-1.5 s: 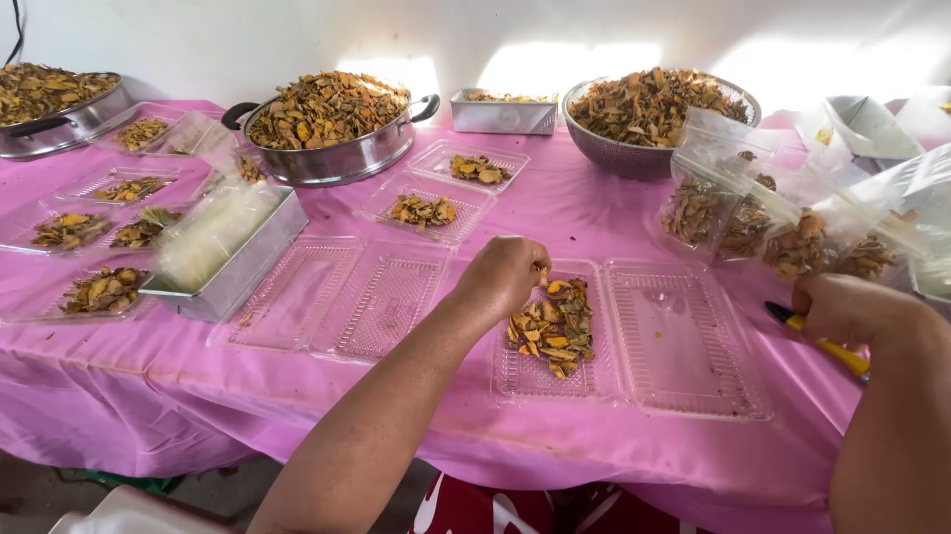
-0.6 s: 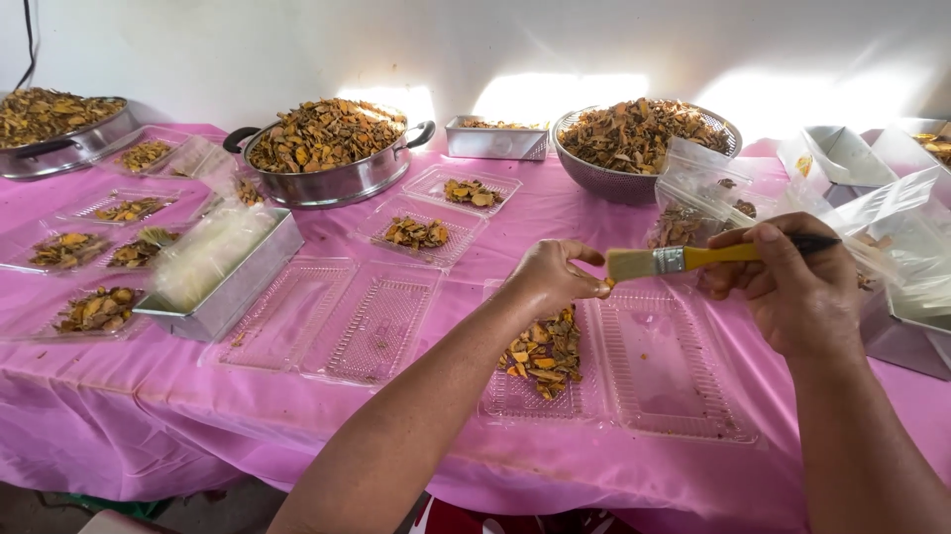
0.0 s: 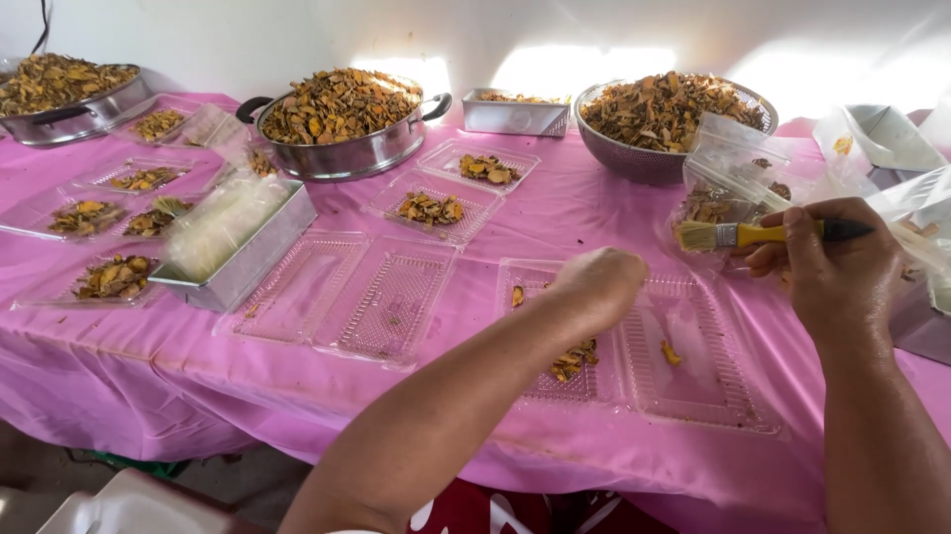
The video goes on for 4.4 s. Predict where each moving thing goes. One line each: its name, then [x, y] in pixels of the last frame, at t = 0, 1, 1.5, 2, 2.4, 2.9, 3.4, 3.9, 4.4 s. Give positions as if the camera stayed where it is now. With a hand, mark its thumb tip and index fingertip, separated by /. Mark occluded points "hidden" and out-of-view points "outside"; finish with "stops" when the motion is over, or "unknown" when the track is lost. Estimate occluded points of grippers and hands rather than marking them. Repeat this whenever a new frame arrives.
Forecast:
yellow-handled paintbrush: [773, 233] [721, 243] [693, 266] [771, 233] [794, 225] [761, 235] [743, 243] [705, 262] [670, 271]
broad dried turmeric slice: hidden [593, 271] [594, 258] [614, 250] [669, 350] stops
left hand: [627, 275]/[637, 301] [592, 279]/[583, 243] [588, 270]/[588, 244] [601, 255]/[604, 229] [690, 284]/[691, 289] [524, 341]/[524, 345] [491, 311]/[519, 318] [547, 293]/[555, 295] [565, 282]/[565, 269]
right hand: [790, 209]/[795, 219] [734, 241]/[731, 236] [718, 257]/[712, 258] [800, 220]/[804, 228] [822, 207]/[811, 214] [781, 218]/[776, 227] [760, 223]/[766, 233] [724, 249]/[729, 250] [691, 263]/[690, 263]

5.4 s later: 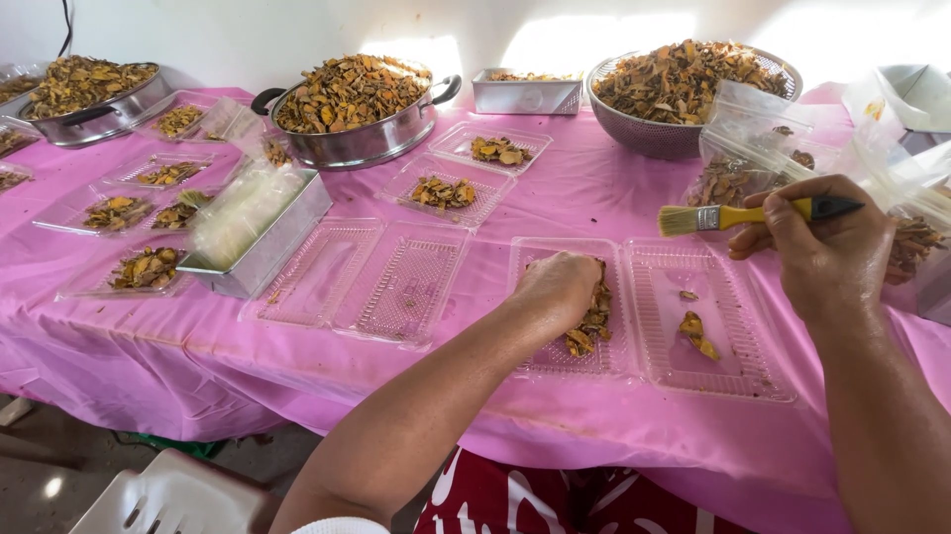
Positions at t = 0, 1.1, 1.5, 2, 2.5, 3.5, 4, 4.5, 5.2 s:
yellow-handled paintbrush: [755, 215] [727, 232] [786, 203] [760, 213] [722, 224] [756, 217] [701, 235] [711, 222] [787, 201]
dried turmeric slice: hidden [607, 259] [671, 319] stops
small dried turmeric slice: hidden hidden hidden hidden [586, 259] [668, 302] stops
left hand: [554, 304]/[578, 313] [593, 263]/[592, 253] [632, 279]/[649, 291] [559, 297]/[570, 313] [589, 271]/[589, 254] [543, 283]/[559, 302] [584, 268]/[582, 246] [586, 257]/[584, 239] [658, 281]/[685, 277]
right hand: [765, 198]/[774, 205] [750, 215]/[753, 221] [806, 183]/[817, 197] [775, 198]/[779, 205] [741, 222]/[742, 220] [762, 208]/[762, 212] [724, 228]/[723, 230] [733, 214]/[734, 222] [806, 182]/[811, 194]

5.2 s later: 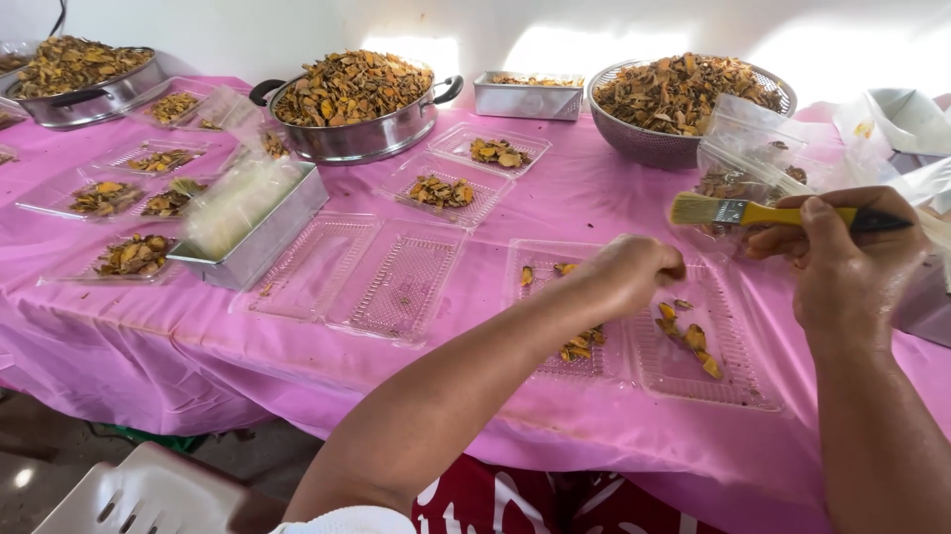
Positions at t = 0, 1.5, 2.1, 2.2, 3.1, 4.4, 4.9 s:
yellow-handled paintbrush: [785, 215] [807, 198] [766, 219] [766, 220] [685, 258] [657, 277] [682, 256]
curved dried turmeric slice: hidden [637, 259] [660, 315] stops
dried turmeric slice: hidden hidden hidden hidden [580, 268] [665, 371] [665, 371]
dried turmeric slice: hidden hidden hidden hidden hidden [562, 269] [582, 269]
left hand: [655, 289]/[682, 286] [623, 261]/[624, 257] [548, 296]/[571, 307] [552, 296]/[575, 306] [585, 259]/[583, 252] [559, 269]/[568, 261] [583, 271]/[581, 265]
right hand: [804, 198]/[809, 209] [856, 189]/[834, 198] [783, 202]/[790, 210] [781, 203]/[787, 212] [695, 250]/[694, 252] [665, 272]/[659, 270] [702, 243]/[696, 252]

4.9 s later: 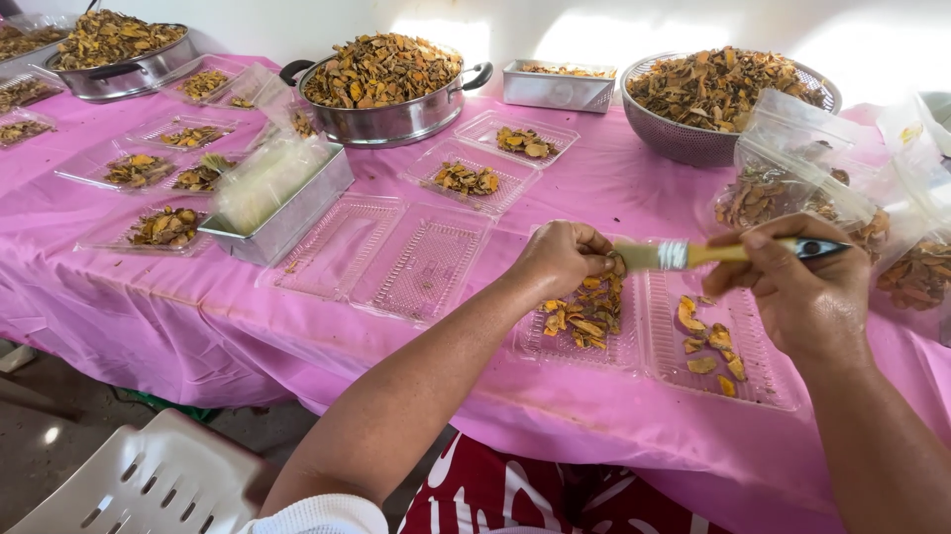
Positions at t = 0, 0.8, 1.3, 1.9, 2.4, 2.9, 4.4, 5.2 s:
yellow-handled paintbrush: [725, 254] [827, 217] [785, 233] [740, 214] [735, 240] [784, 214] [806, 216] [789, 221]
clear plastic clamshell container: [646, 309] [646, 309] [646, 309] [649, 311] [682, 328] stops
dried turmeric slice: [615, 263] [696, 274] [711, 323] hidden hidden hidden hidden hidden
long dried turmeric slice: hidden hidden hidden hidden hidden [635, 242] [653, 257] [743, 364]
left hand: [615, 265]/[613, 259] [698, 267]/[700, 271] [564, 312]/[576, 330] [572, 299]/[580, 302] [638, 302]/[642, 307] [631, 250]/[632, 243] [650, 268]/[652, 262] [645, 309]/[657, 295]
right hand: [748, 241]/[740, 251] [872, 195]/[828, 212] [795, 213]/[801, 225] [752, 202]/[760, 208] [746, 216]/[744, 225] [804, 198]/[810, 204] [831, 180]/[827, 199] [804, 188]/[798, 203]

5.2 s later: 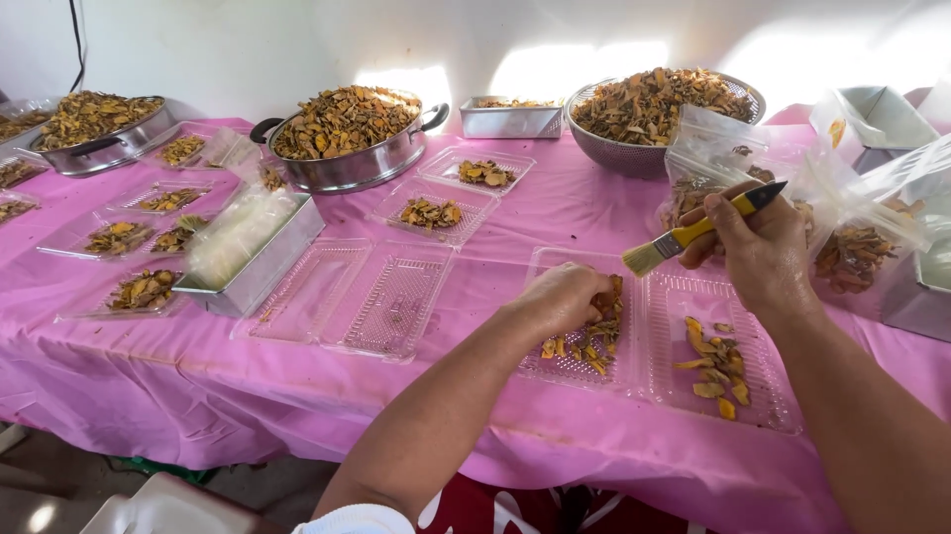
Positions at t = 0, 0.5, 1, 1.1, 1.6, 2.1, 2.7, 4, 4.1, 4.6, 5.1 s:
yellow-handled paintbrush: [704, 227] [673, 229] [701, 227] [735, 206] [722, 214] [713, 219] [706, 222] [673, 252] [706, 223] [728, 212] [721, 218]
dried turmeric slice: hidden [582, 263] [589, 262] [595, 262] [677, 337] [677, 337] [677, 337] [677, 337] [677, 337] hidden hidden
left hand: [597, 322]/[608, 307] [591, 269]/[590, 242] [587, 260]/[583, 236] [588, 257]/[590, 241] [611, 277]/[617, 277] [559, 291]/[577, 297] [581, 273]/[585, 274] [566, 270]/[573, 261] [569, 265]/[576, 256] [674, 300]/[691, 307] [583, 293]/[608, 292]
right hand: [710, 196]/[709, 210] [689, 215]/[687, 216] [711, 208]/[710, 214] [745, 188]/[744, 198] [725, 193]/[730, 200] [717, 199]/[722, 206] [714, 197]/[713, 213] [675, 227]/[676, 238] [716, 202]/[714, 211] [736, 190]/[736, 196] [725, 198]/[725, 208]

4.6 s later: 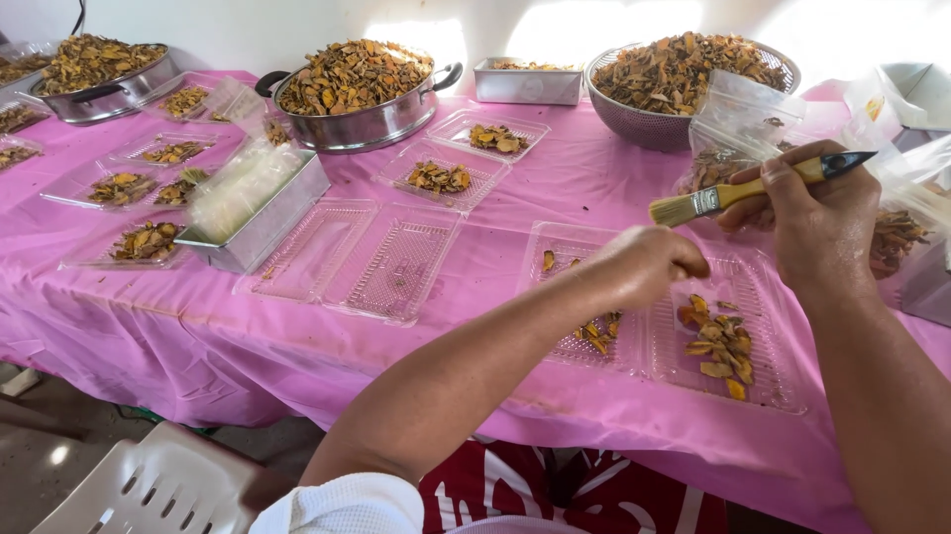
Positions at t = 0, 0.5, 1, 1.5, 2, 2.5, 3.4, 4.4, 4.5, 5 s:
yellow-handled paintbrush: [758, 187] [750, 193] [749, 194] [712, 215] [705, 211] [725, 197] [766, 181] [747, 190] stops
dried turmeric slice: hidden hidden [613, 259] [599, 237] [604, 256] [601, 255] [666, 273] hidden hidden hidden
left hand: [691, 277]/[707, 285] [594, 266]/[620, 267] [617, 268]/[607, 255] [594, 248]/[584, 243] [596, 251]/[593, 245] [591, 260]/[585, 251] [660, 282]/[660, 281] [568, 296]/[581, 302] [562, 294]/[579, 306] [570, 302]/[582, 307]
right hand: [770, 163]/[769, 169] [756, 171]/[755, 182] [755, 168]/[757, 181] [719, 192]/[724, 201] [715, 194]/[714, 200] [729, 177]/[732, 187] [774, 152]/[771, 162] [750, 167]/[755, 174] stops

